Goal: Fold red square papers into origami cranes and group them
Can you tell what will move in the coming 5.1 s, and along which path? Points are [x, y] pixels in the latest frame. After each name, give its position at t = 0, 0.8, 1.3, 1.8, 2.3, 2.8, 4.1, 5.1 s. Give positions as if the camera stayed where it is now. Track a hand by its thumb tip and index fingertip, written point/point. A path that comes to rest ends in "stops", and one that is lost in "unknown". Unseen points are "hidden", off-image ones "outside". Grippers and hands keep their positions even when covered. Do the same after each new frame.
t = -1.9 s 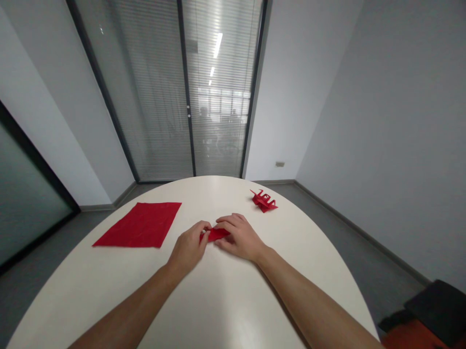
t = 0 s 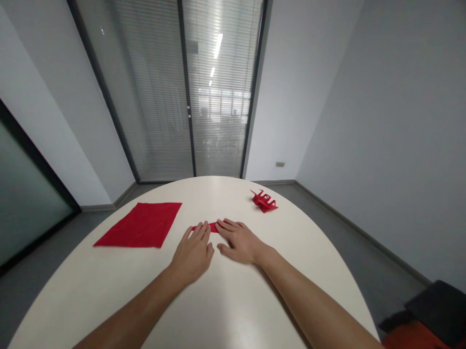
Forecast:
red origami paper crane: [213, 228] [214, 234] [216, 240] [220, 241] [220, 240] [219, 239] [219, 243] [216, 222]
left hand: [209, 243]/[212, 228] [210, 242]/[218, 231] [210, 242]/[216, 235] [215, 244]/[220, 243] [215, 242]/[218, 242] [214, 242]/[216, 228] [213, 241]/[214, 239] [207, 229]/[211, 226]
right hand: [219, 246]/[213, 226] [222, 242]/[215, 237] [228, 241]/[214, 238] [226, 235]/[217, 231] [225, 237]/[219, 221] [226, 237]/[218, 230] [221, 239]/[220, 237] [219, 228]/[217, 219]

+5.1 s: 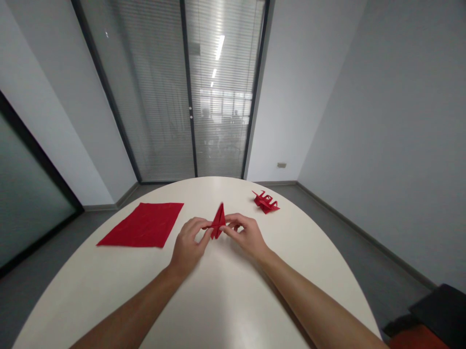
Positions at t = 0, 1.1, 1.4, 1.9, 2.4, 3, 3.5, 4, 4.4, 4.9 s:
red origami paper crane: [218, 222] [218, 228] [218, 229] [218, 230] [217, 230] [216, 227] [218, 226] [222, 235] [217, 228] [217, 226]
left hand: [210, 228]/[214, 226] [214, 240]/[216, 241] [214, 238]/[214, 239] [212, 238]/[215, 224] [214, 238]/[217, 236] [214, 237]/[211, 219] [215, 235]/[217, 229] [217, 238]/[219, 238] [212, 234]/[216, 233] [210, 234]/[216, 233]
right hand: [221, 227]/[220, 219] [222, 238]/[223, 240] [223, 236]/[221, 237] [226, 237]/[218, 225] [223, 236]/[215, 231] [223, 237]/[222, 233] [221, 235]/[219, 216] [221, 226]/[221, 233] [218, 235]/[218, 232] [220, 237]/[221, 233]

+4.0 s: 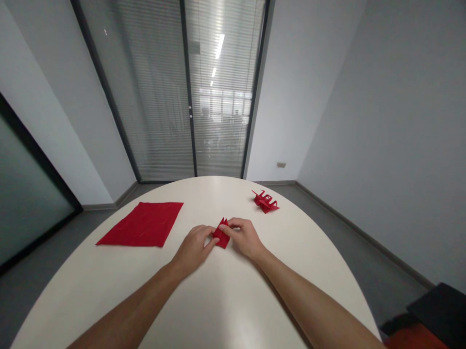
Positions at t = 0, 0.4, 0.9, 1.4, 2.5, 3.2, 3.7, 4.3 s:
red origami paper crane: [221, 235] [217, 228] [217, 226] stops
left hand: [216, 238]/[218, 238] [211, 233]/[215, 233] [210, 234]/[215, 233] [210, 233]/[215, 233] [212, 231]/[211, 223] [215, 233]/[214, 224] stops
right hand: [220, 226]/[221, 233] [218, 235]/[217, 232] [219, 237]/[220, 233] [217, 239]/[221, 214] [219, 230]/[225, 224] [219, 230]/[217, 225] [222, 233]/[216, 223] [220, 228]/[217, 225]

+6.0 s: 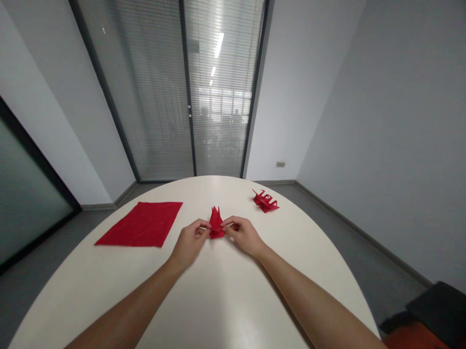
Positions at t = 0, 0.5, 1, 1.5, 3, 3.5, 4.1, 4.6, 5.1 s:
red origami paper crane: [216, 225] [217, 226] [215, 226] [218, 233] [218, 238] [219, 238] [217, 238] [218, 236] [217, 230]
left hand: [211, 230]/[211, 228] [212, 229]/[214, 229] [210, 226]/[206, 219] [207, 234]/[213, 235] [210, 236]/[217, 234] [212, 238]/[217, 238] [208, 240]/[216, 236] [209, 237]/[215, 232] [212, 236]/[214, 230]
right hand: [224, 228]/[221, 228] [226, 229]/[220, 228] [221, 229]/[224, 216] [226, 232]/[220, 232] [223, 235]/[218, 234] [226, 236]/[215, 235] [227, 242]/[213, 233] [224, 239]/[215, 232] [223, 229]/[220, 231]

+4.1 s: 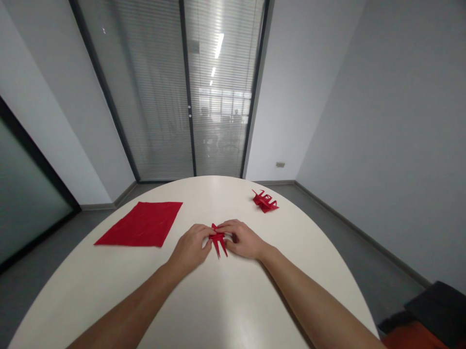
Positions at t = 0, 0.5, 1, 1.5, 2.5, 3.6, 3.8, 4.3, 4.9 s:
left hand: [208, 240]/[217, 235] [209, 236]/[215, 232] [213, 235]/[215, 229] [210, 227]/[215, 223] [211, 229]/[215, 225] [208, 228]/[214, 225] [208, 228]/[213, 224] [208, 228]/[213, 225] [206, 227]/[210, 220]
right hand: [227, 241]/[213, 233] [225, 239]/[215, 232] [224, 229]/[221, 231] [223, 224]/[219, 224] [223, 224]/[220, 226] [227, 221]/[226, 215] [226, 222]/[225, 217] [226, 222]/[225, 222] [227, 220]/[224, 221]

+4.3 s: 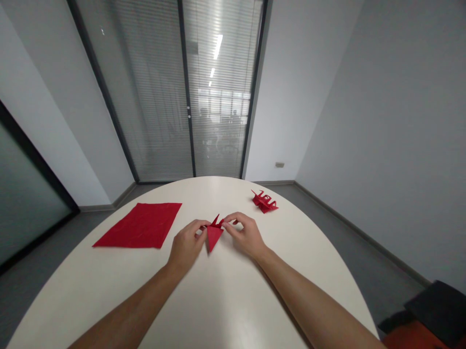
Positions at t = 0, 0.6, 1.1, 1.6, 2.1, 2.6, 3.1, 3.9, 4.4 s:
right hand: [224, 223]/[224, 223] [225, 221]/[223, 222] [226, 221]/[224, 222] [227, 220]/[226, 220] [226, 223]/[225, 223] [227, 221]/[223, 221] [226, 222]/[224, 221] [224, 221]/[222, 223] [217, 233]/[221, 214]

